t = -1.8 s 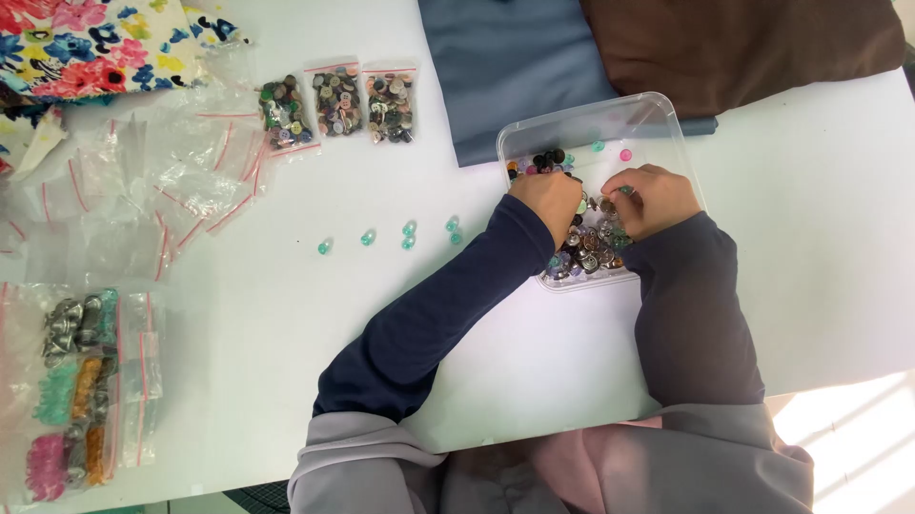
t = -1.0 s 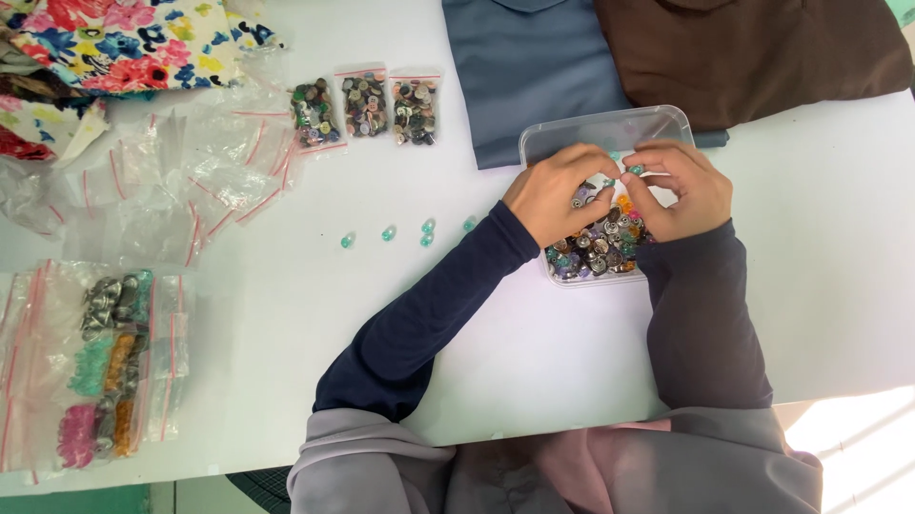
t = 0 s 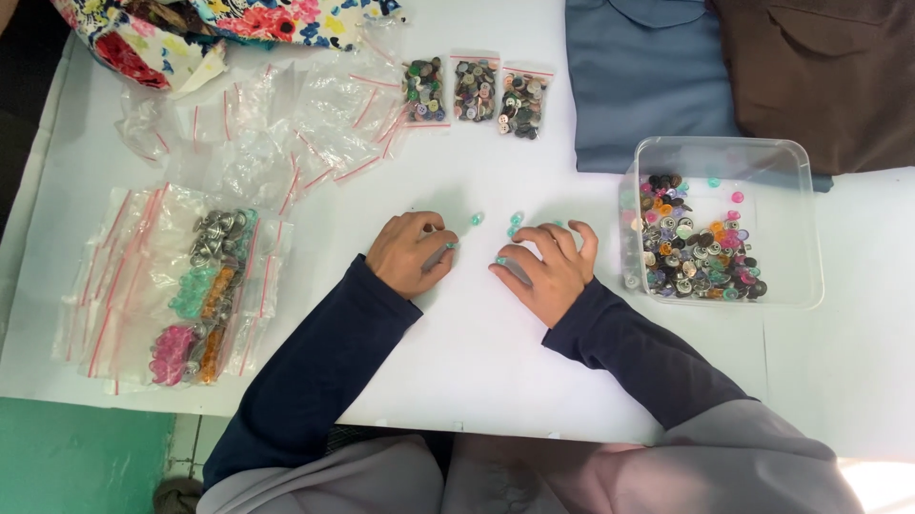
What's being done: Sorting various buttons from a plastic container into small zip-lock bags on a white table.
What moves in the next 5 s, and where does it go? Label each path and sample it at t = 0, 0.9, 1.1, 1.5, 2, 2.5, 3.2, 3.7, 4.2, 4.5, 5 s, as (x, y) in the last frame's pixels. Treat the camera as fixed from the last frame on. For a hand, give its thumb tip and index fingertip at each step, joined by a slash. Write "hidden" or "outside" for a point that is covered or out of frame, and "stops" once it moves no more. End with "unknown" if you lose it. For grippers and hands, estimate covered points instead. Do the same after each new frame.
teal button: (452, 244) (438, 225) stops
teal button: hidden hidden hidden hidden hidden hidden hidden hidden hidden (729, 224) (399, 223)
teal button: hidden hidden hidden hidden hidden hidden hidden hidden hidden (719, 218) (506, 244)
left hand: (451, 249)/(450, 241) (431, 241)/(434, 229) (435, 245)/(436, 230) (496, 274)/(501, 265) (703, 281)/(671, 258) (669, 281)/(667, 254) (686, 241)/(689, 203) (677, 244)/(672, 241) (713, 215)/(723, 197) (716, 234)/(727, 220) (410, 221)/(411, 209)
right hand: (495, 258)/(508, 255) (467, 240)/(492, 232) (473, 250)/(497, 239) (517, 309)/(530, 299) (699, 289)/(717, 230) (678, 288)/(686, 234) (730, 218)/(733, 192) (700, 272)/(705, 252) (704, 281)/(695, 273) (723, 216)/(719, 212) (506, 247)/(499, 233)

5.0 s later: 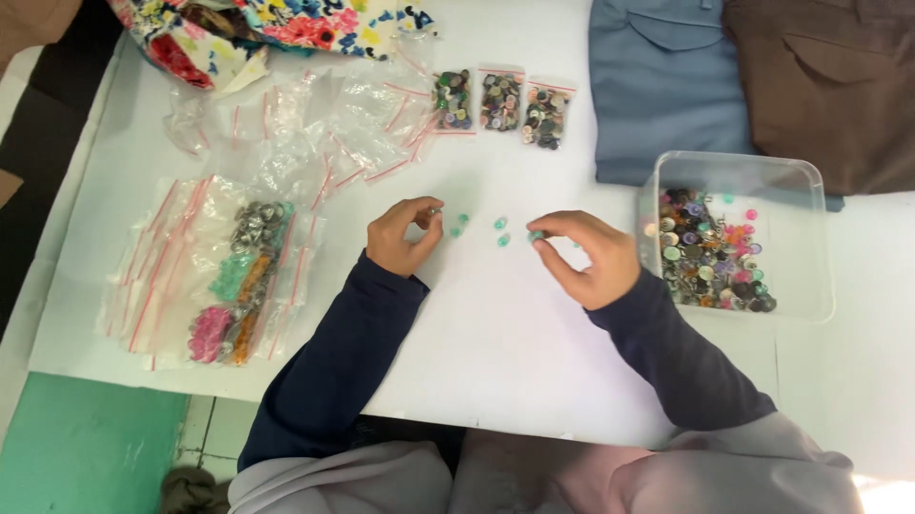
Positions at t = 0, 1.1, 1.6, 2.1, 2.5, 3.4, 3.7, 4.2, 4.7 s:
small clear zip-lock bag: hidden (374, 177) (381, 187) (435, 219) (453, 225) (426, 254) (424, 256) (369, 215) (385, 221)
teal button: (433, 213) (409, 229) (411, 232) (411, 232) (411, 232) (411, 232) (411, 232) (411, 232) (424, 248)
teal button: (535, 236) (413, 222) (410, 220) (410, 220) (410, 220) (410, 220) (410, 220) (410, 220) (424, 248)
left hand: (439, 215)/(441, 203) (396, 231)/(396, 213) (387, 216)/(392, 205) (437, 242)/(432, 234) (402, 238)/(382, 203) (417, 231)/(442, 233) (426, 235)/(443, 227) (337, 179)/(374, 169) (356, 185)/(391, 175)
right hand: (533, 239)/(529, 225) (417, 225)/(406, 203) (429, 229)/(413, 218) (430, 225)/(431, 220) (459, 231)/(446, 224) (443, 240)/(438, 235) (447, 246)/(442, 245) (425, 232)/(414, 211) (426, 255)/(426, 257)

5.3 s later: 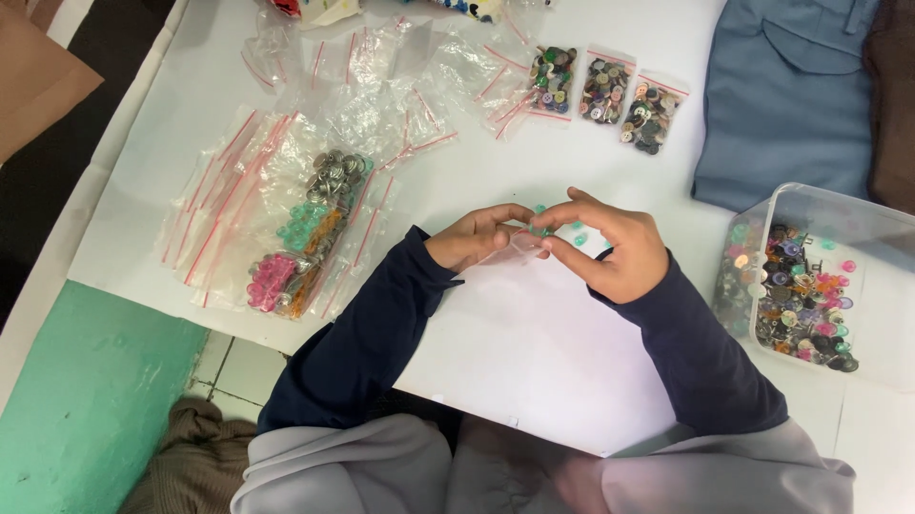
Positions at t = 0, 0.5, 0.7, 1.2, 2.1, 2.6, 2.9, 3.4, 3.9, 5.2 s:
small clear zip-lock bag: (512, 247) (490, 212) (485, 194) (517, 223) (513, 226) (518, 233) (532, 253) (523, 252) (528, 260) (523, 254)
teal button: hidden (530, 219) (542, 213) (576, 195) hidden hidden hidden hidden hidden hidden
teal button: (579, 238) (579, 238) (579, 238) (579, 238) (579, 238) (568, 233) (580, 219) hidden hidden hidden
teal button: (540, 208) (540, 208) (550, 205) (576, 195) hidden hidden hidden hidden hidden hidden
pair of teal buttons: (617, 234) (617, 234) (617, 234) (617, 234) (617, 234) (617, 234) (617, 234) (617, 234) (586, 215) hidden
pair of teal buttons: (658, 251) (658, 251) (658, 251) (658, 251) (658, 251) (658, 251) hidden hidden hidden (597, 210)
left hand: (506, 235)/(538, 220) (476, 176)/(510, 167) (462, 164)/(493, 144) (507, 209)/(531, 176) (496, 195)/(527, 177) (504, 203)/(533, 182) (524, 235)/(554, 208) (520, 227)/(550, 207) (524, 241)/(555, 217) (522, 225)/(550, 211)
right hand: (545, 239)/(538, 227) (570, 201)/(554, 193) (531, 231)/(523, 210) (573, 201)/(569, 184) (580, 205)/(566, 181) (563, 238)/(561, 230) (575, 222)/(570, 211) (605, 232)/(608, 201) (587, 222)/(583, 207) (590, 215)/(588, 205)

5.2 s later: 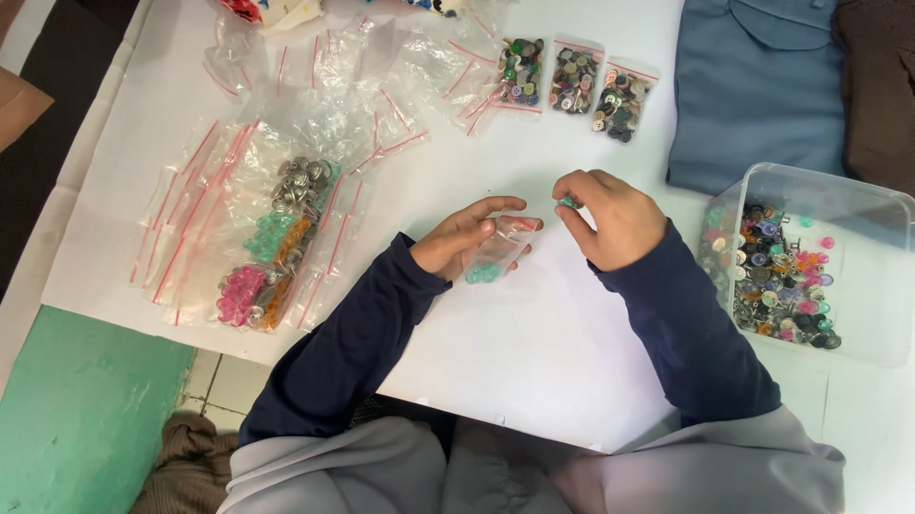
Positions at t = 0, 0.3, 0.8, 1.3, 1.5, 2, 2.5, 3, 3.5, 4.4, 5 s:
small clear zip-lock bag: (497, 251) (496, 258) (478, 222) (521, 189) (520, 197) (530, 197) (538, 209) (527, 204) (526, 213) (491, 204) (498, 194)
pair of teal buttons: (568, 203) (513, 239) hidden hidden hidden hidden hidden hidden hidden hidden hidden
left hand: (493, 222)/(524, 206) (496, 232)/(528, 212) (447, 183)/(490, 170) (511, 233)/(506, 219) (504, 235)/(503, 212) (503, 229)/(497, 204) (515, 238)/(505, 205) (503, 233)/(500, 213) (500, 227)/(498, 224) (507, 229)/(505, 220) (500, 235)/(499, 208)
right hand: (564, 208)/(562, 197) (515, 238)/(513, 234) (486, 254)/(492, 234) (524, 212)/(525, 197) (517, 221)/(518, 201) (517, 227)/(517, 212) (519, 236)/(516, 216) (521, 233)/(523, 195) (519, 228)/(521, 200) (509, 245)/(508, 203) (523, 228)/(515, 199)

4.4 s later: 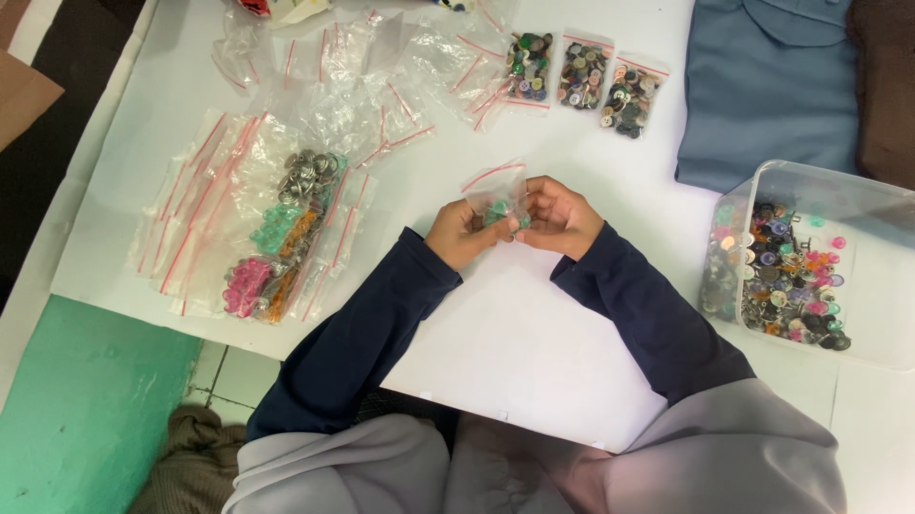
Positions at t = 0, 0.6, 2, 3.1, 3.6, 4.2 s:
small clear zip-lock bag: (499, 198) (506, 189) (526, 189) (538, 196) (540, 199) (530, 201)
left hand: (514, 224)/(512, 216) (508, 230)/(506, 203) (520, 231)/(510, 191) (510, 207)/(513, 197) (515, 220)/(510, 197) (520, 228)/(516, 202)
right hand: (516, 240)/(515, 198) (530, 223)/(523, 195) (524, 215)/(526, 179) (529, 204)/(524, 186) (524, 209)/(527, 193) (522, 215)/(523, 197)

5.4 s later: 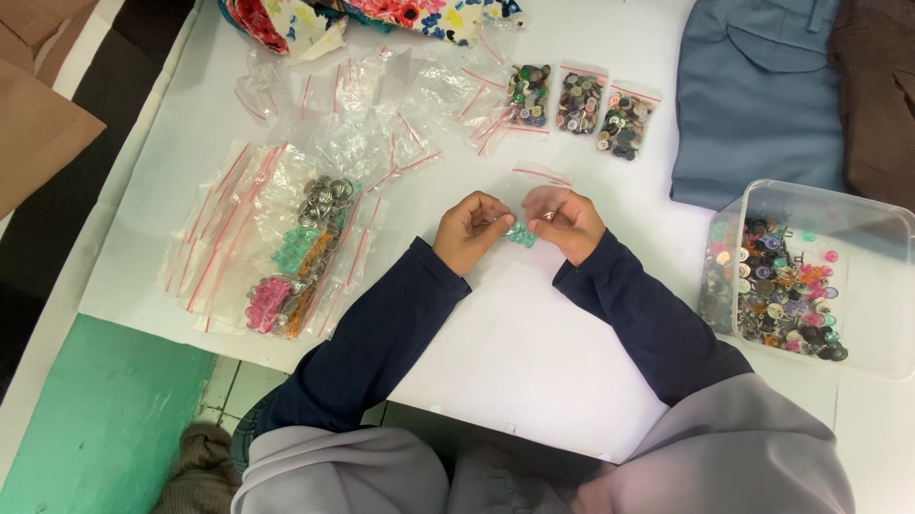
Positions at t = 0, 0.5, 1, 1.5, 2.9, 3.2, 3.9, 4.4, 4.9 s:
small clear zip-lock bag: (533, 208) (532, 212) (519, 241) (518, 246) (248, 293) (240, 293) (234, 279) stops
left hand: (512, 218)/(504, 215) (520, 231)/(511, 215) (505, 213)/(507, 209) (502, 220)/(504, 228) (147, 296)/(135, 330) (154, 332)/(115, 335) (252, 330)/(221, 319) (426, 308)/(422, 301) (563, 298)/(576, 265)
right hand: (527, 225)/(531, 209) (530, 229)/(535, 209) (534, 210)/(521, 223) (529, 212)/(515, 233) (246, 301)/(235, 275) (219, 290)/(214, 286) (258, 291)/(231, 286) (413, 270)/(395, 256) (587, 309)/(579, 301)

